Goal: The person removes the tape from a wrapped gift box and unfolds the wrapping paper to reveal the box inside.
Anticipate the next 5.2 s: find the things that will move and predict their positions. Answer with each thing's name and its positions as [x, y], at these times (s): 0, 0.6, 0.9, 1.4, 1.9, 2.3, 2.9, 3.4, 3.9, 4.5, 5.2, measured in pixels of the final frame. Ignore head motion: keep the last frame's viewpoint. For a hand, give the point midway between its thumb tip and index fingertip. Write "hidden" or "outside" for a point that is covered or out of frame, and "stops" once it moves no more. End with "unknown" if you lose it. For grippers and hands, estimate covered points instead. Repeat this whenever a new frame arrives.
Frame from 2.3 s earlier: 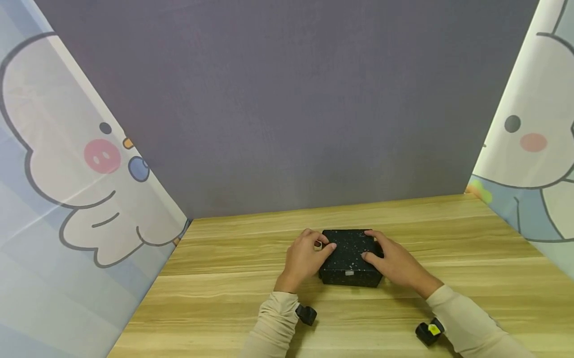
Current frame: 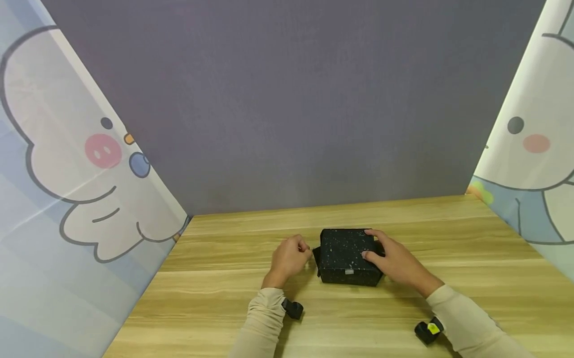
small piece of clear tape: [311, 250] [303, 257] hidden hidden hidden hidden hidden [328, 283] [334, 288] [339, 290] [339, 292]
left hand: [309, 256] [297, 259] [291, 260] [293, 258] [327, 248] [332, 255] [334, 257] [327, 256] [325, 249] stops
right hand: [366, 243] [369, 240] [369, 240] [370, 241] [371, 240] [376, 237] [380, 235] [381, 239] [377, 238] [370, 249] [368, 251]

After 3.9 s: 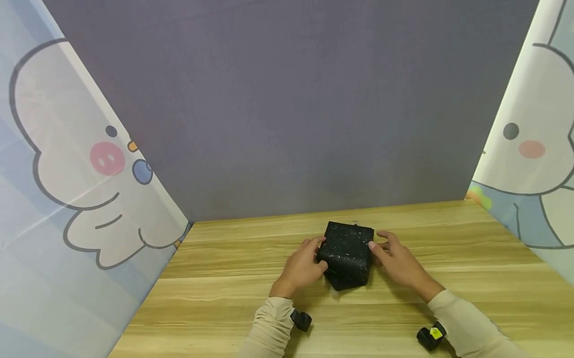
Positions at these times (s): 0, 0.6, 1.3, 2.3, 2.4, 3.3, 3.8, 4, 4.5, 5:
small piece of clear tape: [335, 293] [340, 295] [340, 297] [340, 296] [340, 296] [351, 296] stops
left hand: [325, 254] [326, 253] [324, 254] [322, 260] [323, 260] [337, 259] [338, 256] [335, 254] [326, 253] [318, 251]
right hand: [377, 242] [371, 254] [368, 255] [368, 254] [369, 254] [372, 243] [377, 242] [376, 241] [368, 247] [369, 246]

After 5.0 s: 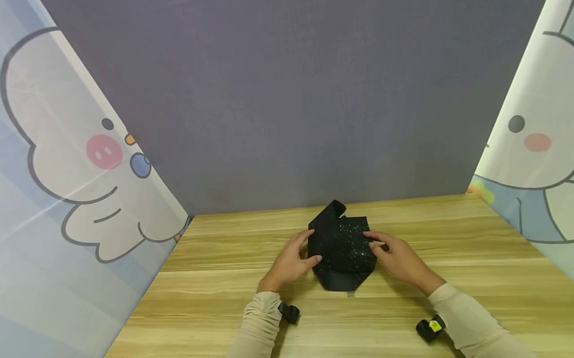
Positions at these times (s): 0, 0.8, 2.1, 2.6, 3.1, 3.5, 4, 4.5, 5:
black speckled wrapping paper: [343, 250] [340, 248] [321, 250] [318, 255] [318, 255] [319, 257] [321, 260] [322, 264] [327, 272]
left hand: [318, 246] [310, 233] [278, 254] [290, 265] [320, 268] [323, 268] [323, 275] [323, 275] unknown
right hand: [369, 241] [365, 246] [366, 246] [365, 246] [363, 248] [371, 240] [375, 236] [384, 230] [381, 232]

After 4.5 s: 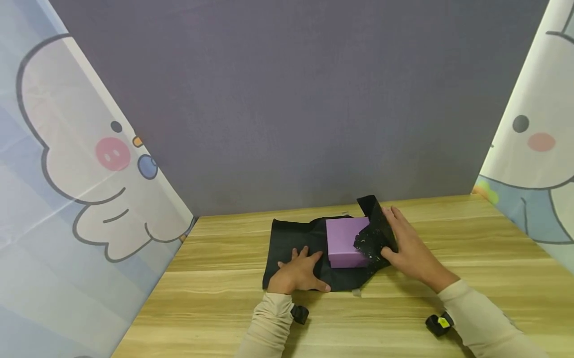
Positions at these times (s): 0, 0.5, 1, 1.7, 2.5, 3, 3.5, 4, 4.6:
black speckled wrapping paper: [326, 264] [331, 272] [345, 272] [354, 274] [357, 281] stops
right hand: [388, 230] [385, 232] [406, 239] [424, 264] [413, 269] [414, 269] [412, 265] [417, 267] [429, 265]

